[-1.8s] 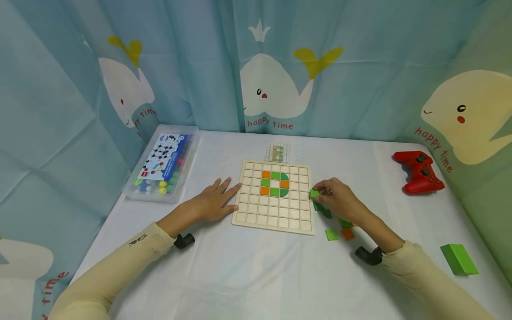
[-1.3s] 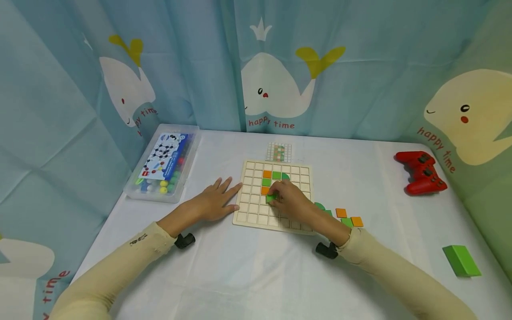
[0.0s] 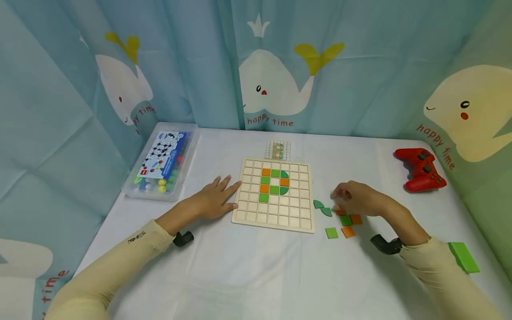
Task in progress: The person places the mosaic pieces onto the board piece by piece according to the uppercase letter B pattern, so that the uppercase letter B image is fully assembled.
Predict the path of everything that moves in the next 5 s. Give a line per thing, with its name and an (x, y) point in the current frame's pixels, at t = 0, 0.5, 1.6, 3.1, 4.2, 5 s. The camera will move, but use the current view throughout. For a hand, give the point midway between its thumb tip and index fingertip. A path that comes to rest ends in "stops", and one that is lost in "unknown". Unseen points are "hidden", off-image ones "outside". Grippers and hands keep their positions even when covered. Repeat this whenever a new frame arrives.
orange square tile: (341, 212) (340, 209) (338, 197) (274, 199) stops
teal quarter-circle tile: (318, 204) (318, 204) (318, 204) (318, 204) (318, 197) (318, 192)
right hand: (342, 202) (349, 210) (348, 199) (285, 204) (327, 198) (327, 192)

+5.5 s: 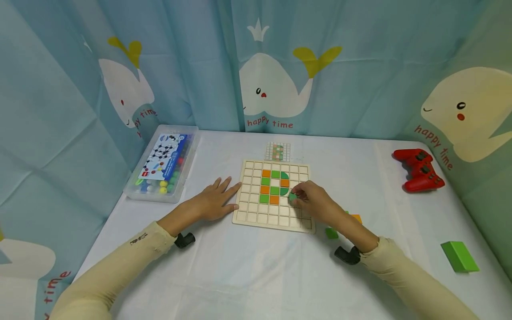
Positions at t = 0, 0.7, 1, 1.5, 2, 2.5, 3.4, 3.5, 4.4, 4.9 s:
orange square tile: (357, 218) (357, 218) (357, 218) (357, 218) (356, 219) (355, 216) (270, 205) (266, 207) stops
right hand: (304, 198) (293, 204) (296, 205) (348, 203) (364, 216) (363, 217) (280, 208) (277, 209) (275, 212) (330, 200)

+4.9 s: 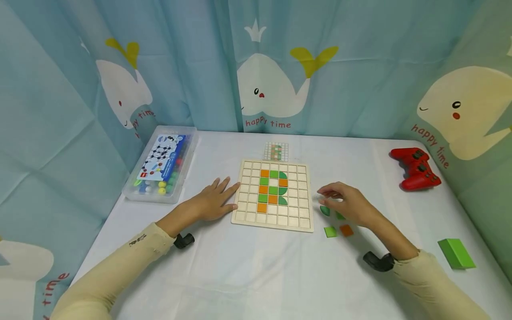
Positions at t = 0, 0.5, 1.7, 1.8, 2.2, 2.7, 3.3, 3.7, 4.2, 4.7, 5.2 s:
light green square tile: (341, 215) (341, 214) (304, 206) (295, 207) (283, 209) stops
light green square tile: (330, 231) (330, 231) (330, 231) (330, 231) (330, 231) (330, 231) (330, 231) (330, 232) (329, 229) (317, 218) (274, 216)
right hand: (328, 199) (350, 213) (314, 207) (305, 208) (293, 214) (294, 213) (339, 216) (340, 232) (339, 230) (327, 220) (285, 219)

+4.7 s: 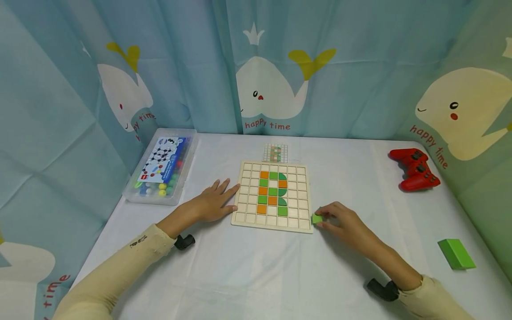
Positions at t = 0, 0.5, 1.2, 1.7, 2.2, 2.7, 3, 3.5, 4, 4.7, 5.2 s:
light green square tile: (317, 219) (274, 217) (260, 219) stops
orange square tile: (345, 229) (345, 229) (345, 229) (345, 229) (345, 229) (345, 229) (344, 227) (341, 223) (293, 213) (271, 220) (271, 220)
right hand: (326, 221) (285, 220) (273, 224) (296, 213) (351, 222) (353, 231) (354, 230) (351, 225) (305, 215) (282, 224) (282, 225)

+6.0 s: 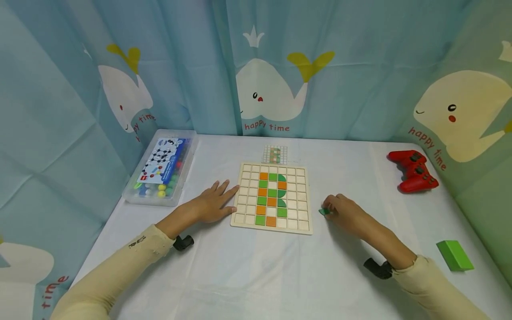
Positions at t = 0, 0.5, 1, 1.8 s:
teal quarter-circle tile: (324, 212) (324, 211) (323, 210) (284, 221)
right hand: (334, 213) (333, 212) (332, 211) (296, 222)

